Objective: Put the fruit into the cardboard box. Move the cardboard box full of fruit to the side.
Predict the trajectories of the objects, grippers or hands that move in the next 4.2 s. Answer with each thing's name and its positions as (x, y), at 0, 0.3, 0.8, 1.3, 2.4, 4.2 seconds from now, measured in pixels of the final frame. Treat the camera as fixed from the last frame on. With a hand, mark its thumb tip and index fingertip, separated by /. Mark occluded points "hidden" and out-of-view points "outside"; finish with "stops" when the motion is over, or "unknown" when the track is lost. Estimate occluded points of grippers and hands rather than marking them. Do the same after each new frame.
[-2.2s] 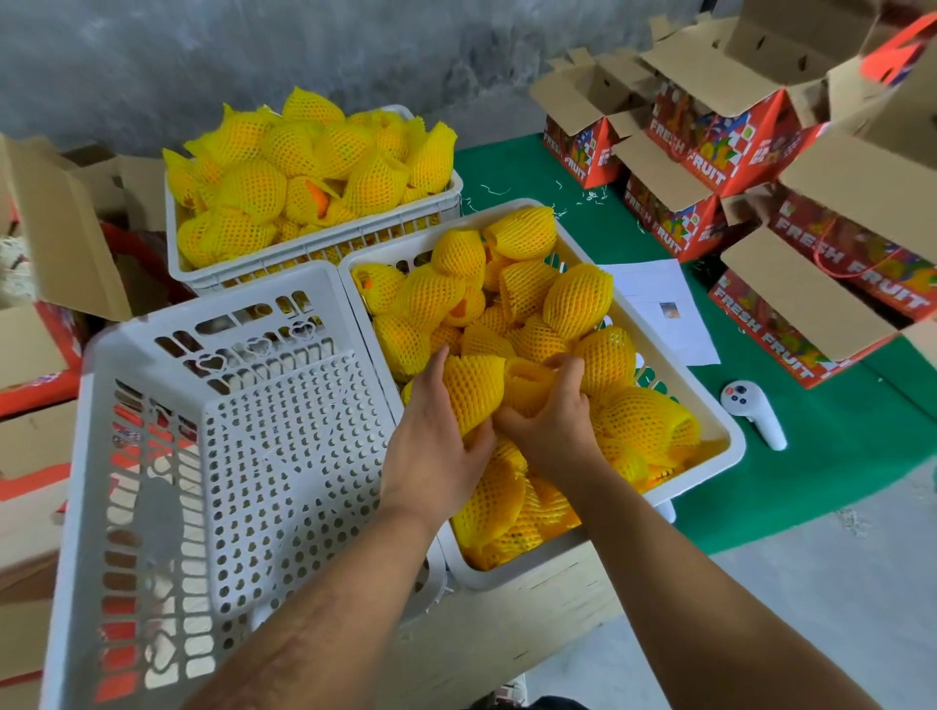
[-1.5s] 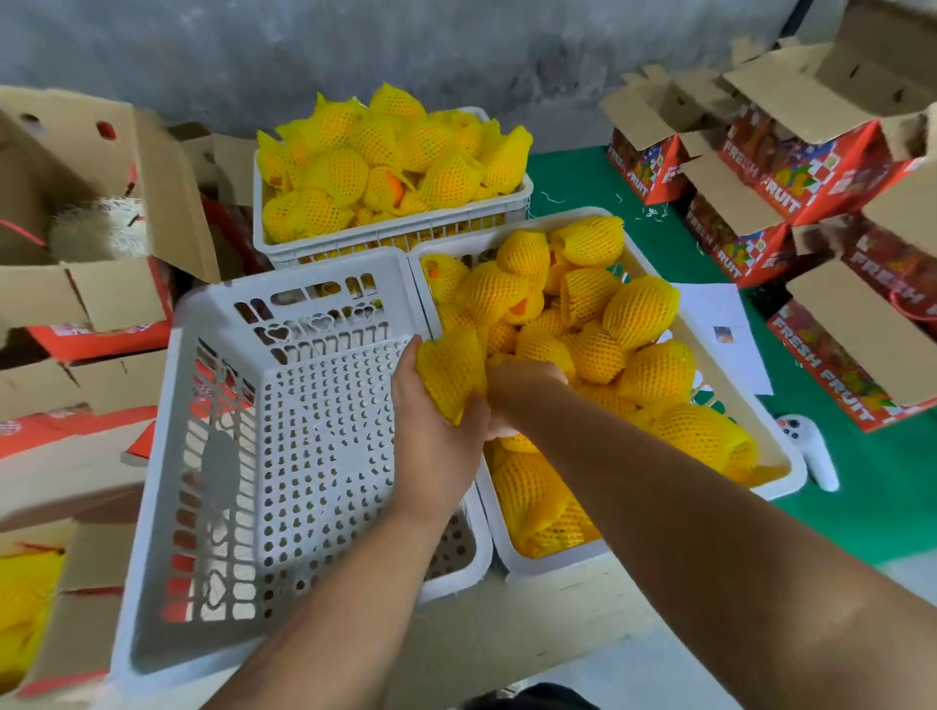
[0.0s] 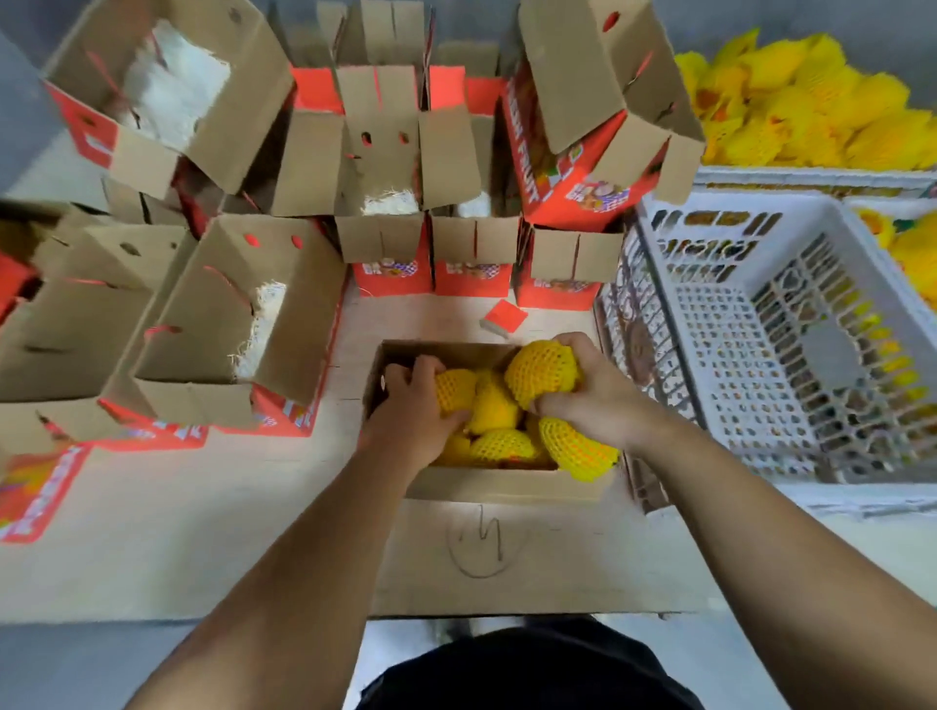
open cardboard fruit box: (490, 425) (490, 425) (490, 425) (488, 425) (493, 427) outside
fruit in yellow foam net: (451, 392) (465, 396) hidden hidden outside outside
fruit in yellow foam net: (540, 373) (496, 424) (522, 408) (517, 417) (21, 528) (21, 528)
fruit in yellow foam net: (578, 447) (566, 463) (579, 465) (575, 432) (33, 527) (33, 527)
left hand: (474, 408)/(443, 370) (472, 404)/(449, 377) (495, 419)/(494, 393) (508, 427)/(488, 367) (377, 426)/(379, 408) outside
right hand: (531, 406)/(544, 350) (494, 447)/(485, 376) (493, 451)/(500, 338) (527, 401)/(567, 340) (576, 415)/(576, 374) outside/(12, 164)

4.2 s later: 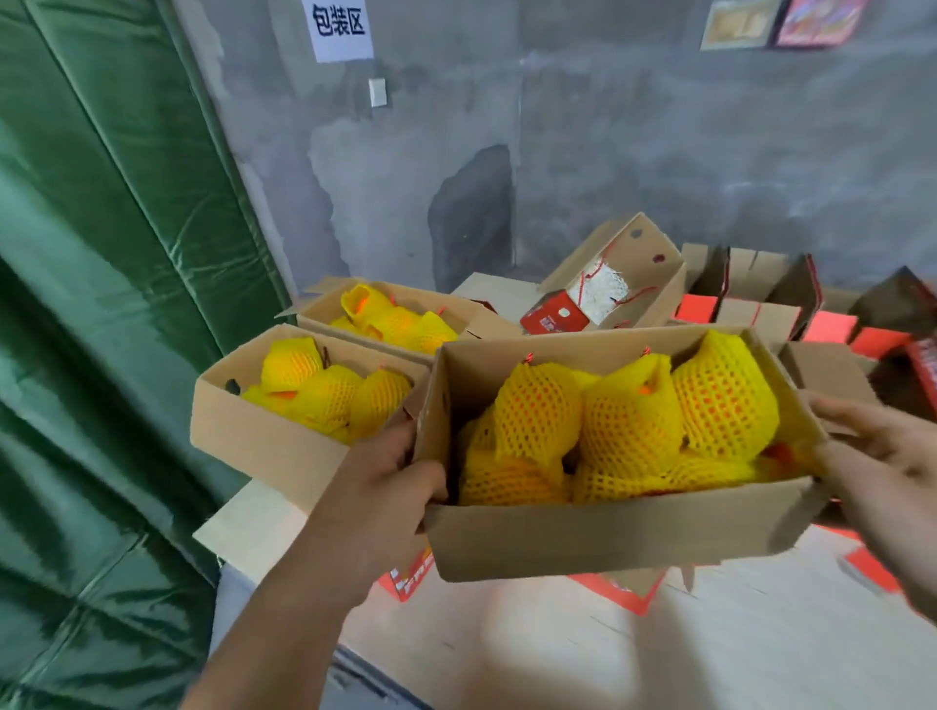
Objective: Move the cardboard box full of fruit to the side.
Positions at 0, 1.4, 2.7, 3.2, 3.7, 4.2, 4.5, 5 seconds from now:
open cardboard fruit box: (615, 454) (295, 612) (313, 565) stops
open cardboard fruit box: (307, 417) (307, 417) (307, 417) (307, 417) (335, 405) (347, 398) (352, 396) (372, 388)
left hand: (436, 477)/(469, 472) (197, 563)/(212, 564) (243, 512)/(260, 500) (257, 443)/(281, 461) (283, 457)/(295, 461) (295, 445)/(303, 444) (293, 448)/(302, 446) (303, 437)/(311, 438)
right hand: (815, 466)/(787, 408) (385, 657)/(390, 615) (372, 604)/(391, 569) (384, 539)/(391, 526) (361, 524)/(373, 505) (364, 516)/(383, 497) (364, 516)/(382, 522) (382, 495)/(399, 501)

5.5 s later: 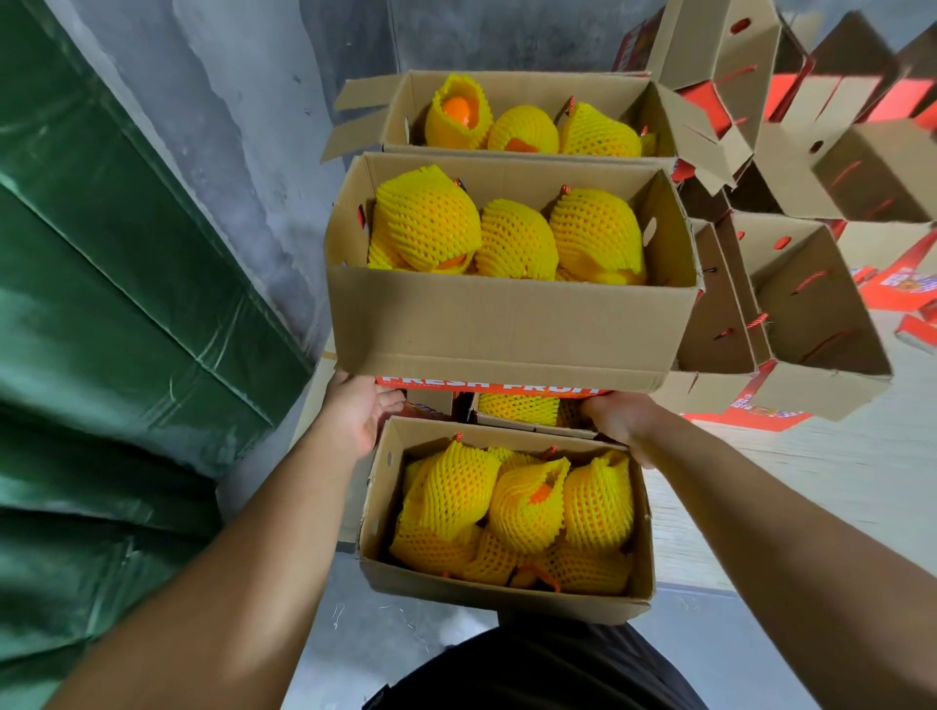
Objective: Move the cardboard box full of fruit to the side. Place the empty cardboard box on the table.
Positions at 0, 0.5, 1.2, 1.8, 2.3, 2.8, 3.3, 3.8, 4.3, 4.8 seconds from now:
open cardboard fruit box: (507, 520) (507, 520) (507, 520) (492, 472) (484, 449) (455, 455) (455, 455) (455, 455) (455, 455) hidden
open cardboard fruit box: (509, 278) (508, 263) (504, 250) (499, 254) (499, 254) (499, 254) (499, 254) (499, 254) (499, 254) hidden
cardboard box with shredded paper lining: (805, 318) (805, 318) (805, 318) (805, 318) (805, 318) (805, 318) (841, 321) outside outside outside
left hand: (376, 375)/(383, 370) (379, 371)/(369, 366) (382, 348)/(391, 355) (372, 441)/(380, 432) (371, 423)/(371, 423) (672, 407)/(691, 406) (862, 365)/(900, 358) outside outside outside
right hand: (584, 405)/(577, 407) (590, 386)/(579, 389) (580, 375)/(570, 367) (618, 445)/(609, 458) (609, 421)/(598, 424) (714, 412)/(706, 385) (900, 405)/(874, 394) outside outside outside

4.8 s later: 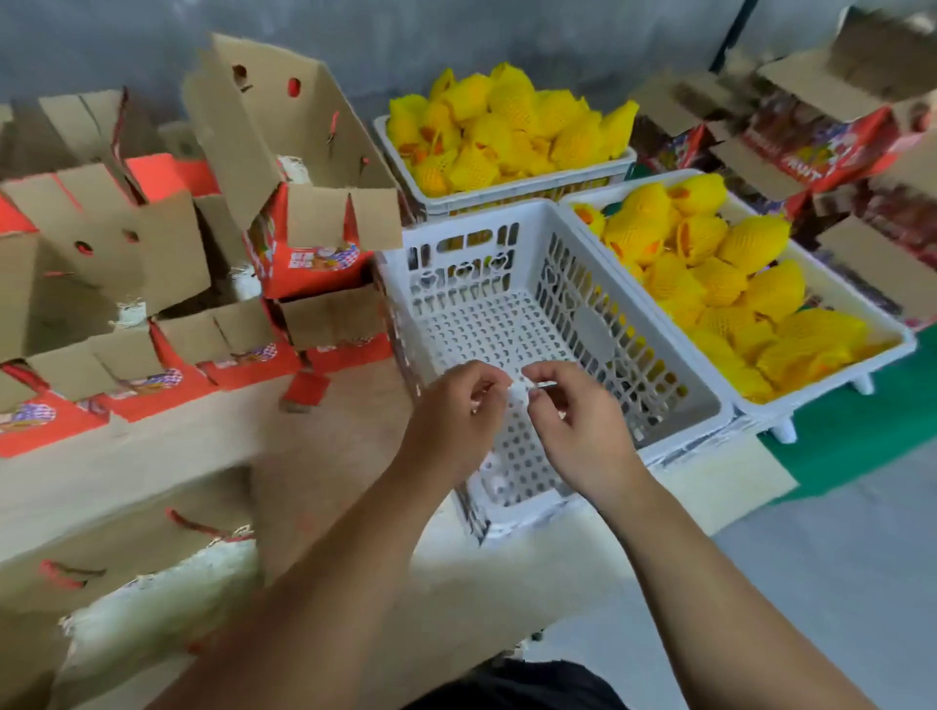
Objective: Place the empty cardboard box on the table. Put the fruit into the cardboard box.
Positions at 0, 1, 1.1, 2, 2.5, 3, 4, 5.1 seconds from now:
fruit in yellow foam net: hidden (694, 354) (688, 363) (733, 329) (711, 319) (712, 323) (726, 308) (30, 584)
fruit in yellow foam net: hidden (801, 357) (801, 357) (801, 357) (785, 352) (837, 320) (797, 283) (22, 541)
fruit in yellow foam net: (817, 337) (817, 337) (817, 337) (817, 337) (817, 337) (849, 321) (786, 339) (133, 586)
left hand: (499, 386)/(509, 388) (627, 332)/(625, 336) (693, 310)/(689, 312) (773, 337)/(726, 304) (750, 327)/(726, 272) (746, 322)/(731, 288) (763, 288)/(754, 260) outside
right hand: (533, 390)/(523, 372) (703, 375)/(704, 354) (711, 395)/(699, 352) (741, 356)/(790, 274) (772, 372)/(800, 338) (829, 286)/(837, 293) (778, 313)/(796, 258) (37, 579)/(60, 494)

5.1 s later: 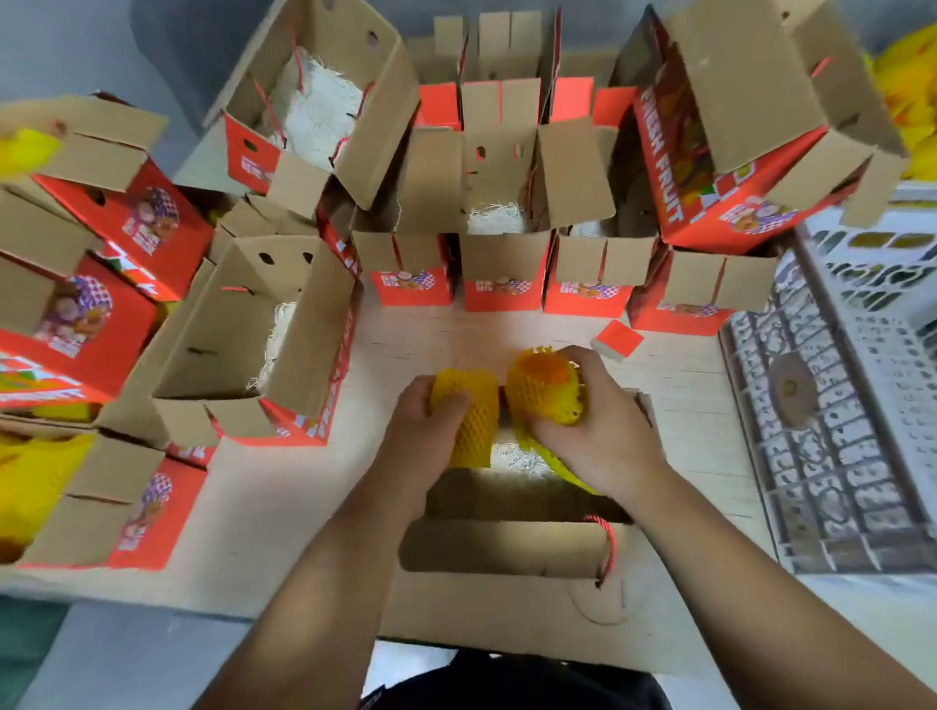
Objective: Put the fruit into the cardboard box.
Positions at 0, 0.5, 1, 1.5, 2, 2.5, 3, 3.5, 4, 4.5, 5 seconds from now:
fruit in yellow foam net: (466, 414) (462, 450) (454, 466) (454, 466) (454, 466) (454, 466) hidden hidden hidden hidden hidden
fruit in yellow foam net: (545, 388) (513, 464) (525, 460) (522, 452) (503, 471) (526, 465) hidden hidden hidden hidden hidden
fruit in yellow foam net: (564, 457) (530, 511) (570, 481) (559, 487) (573, 463) hidden hidden hidden hidden hidden hidden
left hand: (470, 390)/(465, 378) (486, 430)/(449, 435) (532, 445)/(525, 438) (525, 423)/(531, 419) (520, 443)/(532, 439) (658, 416)/(674, 411) outside outside (922, 363)/(917, 370) outside outside
right hand: (522, 419)/(548, 359) (495, 476)/(524, 456) (547, 401)/(509, 426) (536, 411)/(528, 421) (560, 460)/(571, 462) (644, 429)/(632, 396) outside outside outside outside outside

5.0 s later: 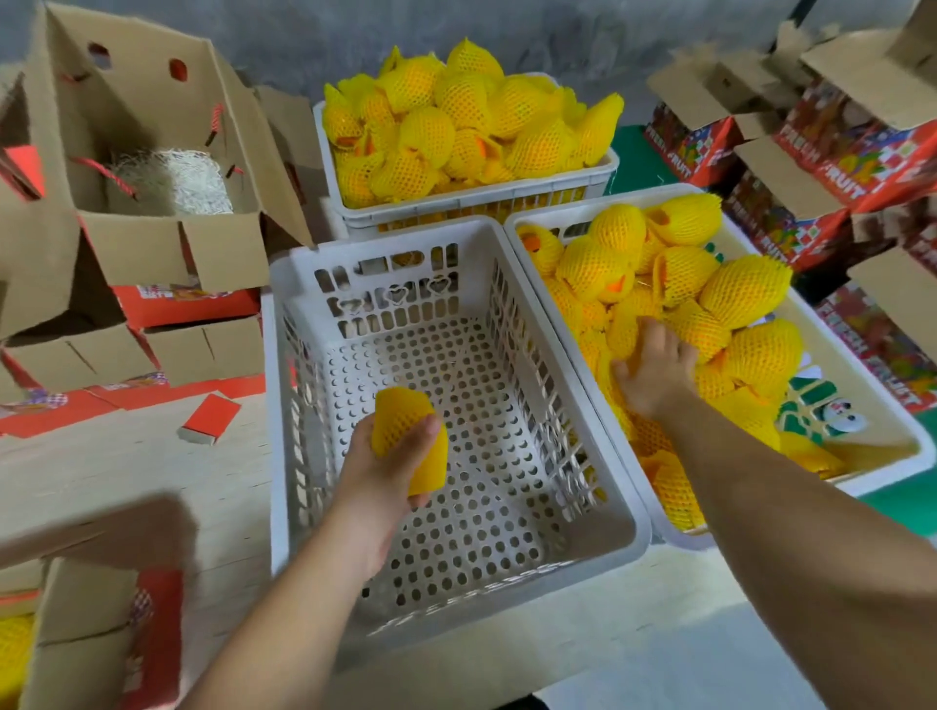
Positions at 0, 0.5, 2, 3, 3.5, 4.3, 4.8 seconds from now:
fruit in yellow foam net: (408, 439) (387, 469) outside hidden hidden hidden hidden
fruit in yellow foam net: (638, 331) (654, 339) outside hidden hidden hidden hidden
fruit in yellow foam net: hidden hidden hidden hidden (741, 424) (741, 424) (707, 385)
fruit in yellow foam net: hidden hidden hidden hidden (597, 405) (650, 370) (652, 358)
left hand: (434, 412)/(405, 402) (406, 438)/(392, 439) outside outside (460, 469)/(479, 450) (649, 391)/(637, 391) (708, 368)/(660, 331)
right hand: (616, 362)/(645, 328) (615, 344)/(665, 330) outside outside (516, 446)/(512, 418) (687, 518)/(661, 454) (703, 394)/(733, 364)

